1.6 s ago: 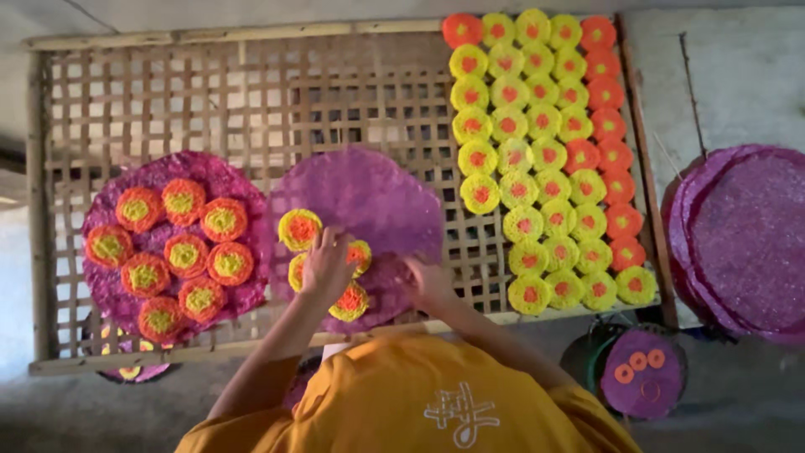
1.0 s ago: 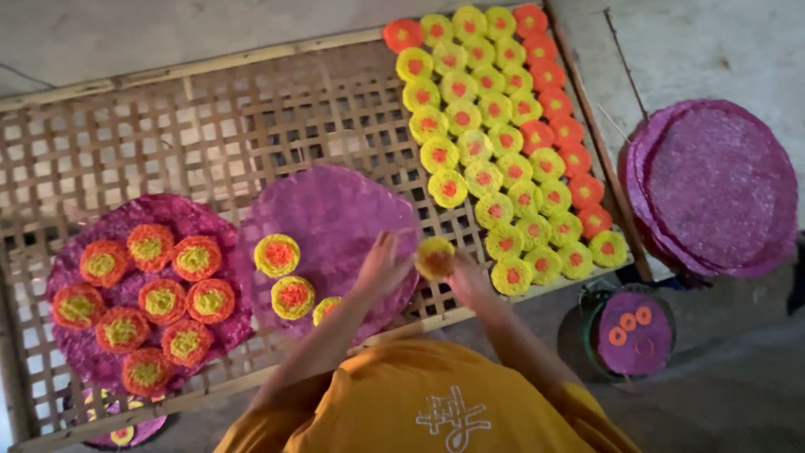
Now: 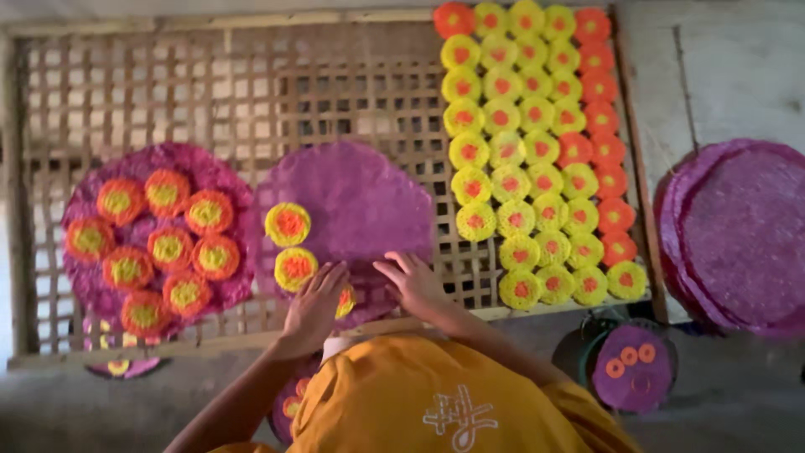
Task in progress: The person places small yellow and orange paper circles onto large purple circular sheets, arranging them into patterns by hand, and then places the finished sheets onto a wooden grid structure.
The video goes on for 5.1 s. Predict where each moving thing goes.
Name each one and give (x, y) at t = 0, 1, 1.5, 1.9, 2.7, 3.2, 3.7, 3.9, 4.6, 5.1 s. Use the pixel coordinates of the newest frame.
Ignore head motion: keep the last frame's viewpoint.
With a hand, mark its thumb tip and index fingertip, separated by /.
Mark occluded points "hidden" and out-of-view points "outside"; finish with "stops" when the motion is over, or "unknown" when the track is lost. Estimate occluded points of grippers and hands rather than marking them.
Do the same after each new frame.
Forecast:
yellow disc with orange center: (341, 301) (471, 254) (473, 240) (488, 233) stops
yellow disc with orange center: (287, 224) (287, 224) (287, 224) (287, 224) (300, 246) (277, 255) (445, 266) (476, 279) (492, 261) (492, 261)
yellow disc with orange center: (296, 268) (296, 268) (296, 268) (296, 268) (296, 268) (296, 268) (296, 268) (296, 268) (296, 268) (276, 301)
left hand: (333, 299)/(346, 266) (466, 244)/(465, 231) (459, 231)/(454, 214) (315, 215)/(320, 189) (287, 251)/(302, 215) (272, 257)/(273, 238) (439, 286)/(442, 261) (473, 268)/(478, 252) (322, 269)/(329, 229) (283, 301)/(274, 286)
right hand: (391, 280)/(379, 259) (481, 256)/(481, 244) (488, 243)/(500, 224) (389, 270)/(384, 248) (376, 272)/(371, 251) (376, 270)/(370, 249) (444, 270)/(432, 262) (481, 281)/(480, 269) (426, 276)/(425, 250) (379, 273)/(365, 245)

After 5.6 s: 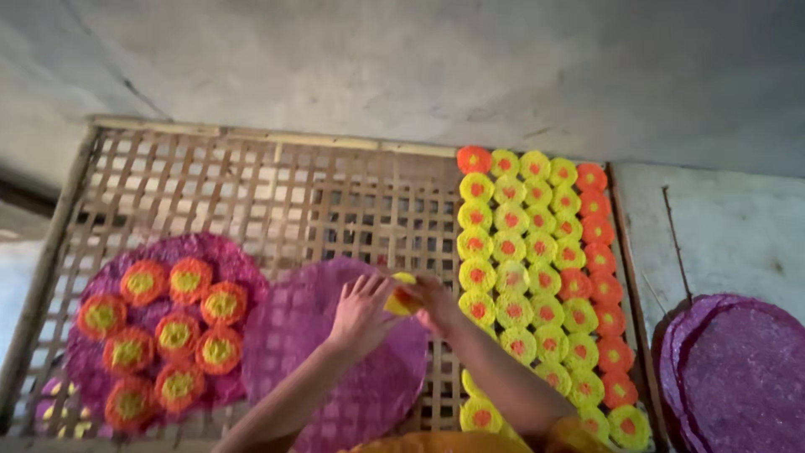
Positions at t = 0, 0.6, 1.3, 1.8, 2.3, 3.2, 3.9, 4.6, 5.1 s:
yellow disc with orange center: (402, 294) (462, 162) stops
light purple round sheet: (335, 355) (335, 355) (335, 355) (383, 288) (796, 364) hidden (725, 349) stops
dark magenta round sheet: (166, 332) (166, 332) (166, 332) (166, 332) (166, 332) (244, 317) (332, 320) stops
orange disc with yellow center: (224, 303) (224, 303) (224, 303) (224, 303) (246, 302) (289, 298) (373, 297) (383, 292) (446, 213)
orange disc with yellow center: (187, 281) (187, 281) (187, 281) (187, 281) (211, 279) (254, 275) (343, 280) (352, 284) (350, 285)
orange disc with yellow center: (218, 350) (218, 350) hidden hidden hidden (274, 346) (373, 341) (382, 330) (382, 330)
orange disc with yellow center: (176, 335) (176, 335) hidden hidden hidden (242, 330) (332, 328) (340, 329) (340, 329)
orange disc with yellow center: (142, 283) (142, 283) (142, 283) (142, 283) (166, 281) (210, 277) (301, 285) stops
orange disc with yellow center: (179, 385) hidden hidden hidden hidden (246, 380) (343, 378) (352, 376) (352, 376)
orange disc with yellow center: (127, 350) hidden hidden hidden hidden (191, 352) (285, 348) (300, 346) (300, 346)
orange disc with yellow center: (131, 403) hidden hidden hidden hidden (199, 397) (312, 404) (311, 394) (311, 394)
orange disc with yellow center: (101, 316) (101, 316) hidden hidden hidden (170, 313) (265, 318) stops
left hand: (400, 315)/(394, 283) (445, 162)/(443, 154) (427, 174)/(429, 164) (351, 275)/(353, 266) (366, 304)/(368, 303) (323, 340)/(312, 318) (374, 320)/(374, 302) (347, 284)/(353, 260) (351, 282)/(349, 266)
right hand: (412, 280)/(401, 277) (474, 159)/(476, 153) (437, 211)/(444, 187) (465, 266)/(469, 266) outside (460, 303)/(478, 286) (416, 305)/(422, 293) (391, 297)/(397, 290) (450, 214)/(455, 198)

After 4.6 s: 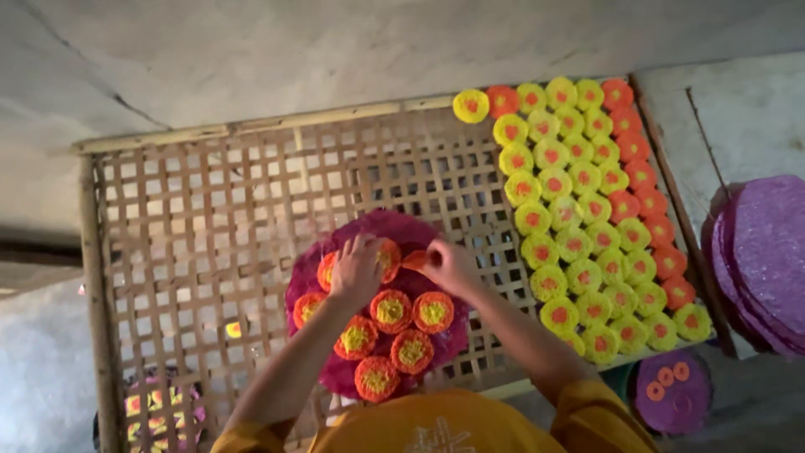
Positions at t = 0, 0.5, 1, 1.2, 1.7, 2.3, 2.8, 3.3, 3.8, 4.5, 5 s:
orange disc with yellow center: (416, 260) (463, 167) (467, 131) (476, 133) stops
orange disc with yellow center: (384, 259) (383, 259) (392, 239) (415, 176) (462, 161) (487, 164) stops
orange disc with yellow center: (433, 312) (433, 312) (433, 312) (433, 312) (433, 312) (433, 312) (467, 342) (490, 210) (491, 190) (494, 198) (494, 198)
orange disc with yellow center: (390, 311) (390, 311) (390, 311) (390, 311) (390, 311) (390, 311) (390, 311) (391, 311) (405, 316) (494, 227) (504, 230)
left hand: (382, 262)/(383, 236) (385, 259)/(379, 243) (400, 231)/(391, 215) (427, 184)/(415, 170) (429, 173)/(422, 161) (424, 305)/(425, 285) (467, 349)/(462, 330) (393, 321)/(386, 287) (415, 308)/(404, 302) (477, 227)/(476, 213) (375, 271)/(393, 244)
right hand: (427, 265)/(431, 256) (468, 165)/(470, 148) (472, 122)/(478, 101) (450, 151)/(446, 162) (477, 152)/(476, 145) (465, 276)/(466, 267) (474, 337)/(463, 334) (495, 210)/(495, 202) (473, 215)/(482, 202) (505, 227)/(509, 216) (416, 271)/(414, 248)

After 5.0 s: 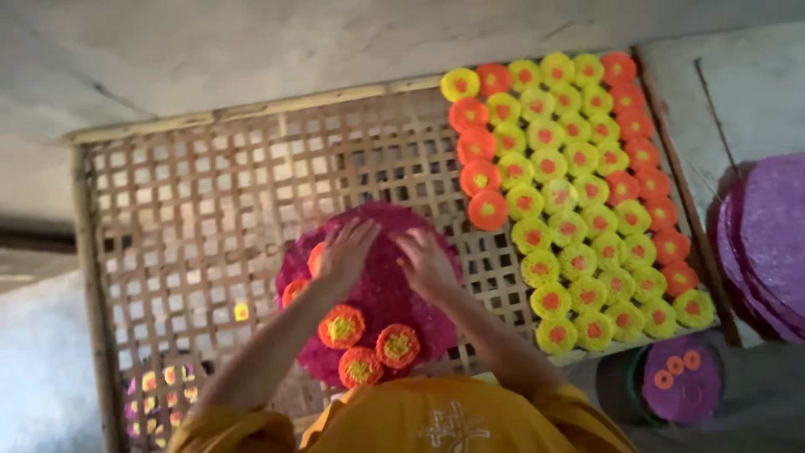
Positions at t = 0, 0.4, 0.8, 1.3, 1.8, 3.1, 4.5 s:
orange disc with yellow center: (320, 258) (343, 276) (349, 263) (487, 241) (488, 247) (492, 240) (492, 240)
orange disc with yellow center: (398, 346) (398, 346) (398, 346) (398, 346) (399, 353) (500, 274) (501, 272)
orange disc with yellow center: (341, 327) (341, 327) (341, 327) (341, 327) (341, 327) (341, 327) (442, 329)
left hand: (360, 252)/(378, 224) (326, 274)/(336, 257) (353, 279)/(354, 263) (476, 229)/(475, 221) (416, 320)/(422, 293) (486, 273)/(484, 257) (439, 325)/(442, 309)
right hand: (400, 251)/(398, 228) (392, 271)/(386, 245) (396, 263)/(387, 261) (495, 241)/(499, 229) (483, 265)/(492, 247) (505, 277)/(509, 259) (458, 318)/(446, 309)

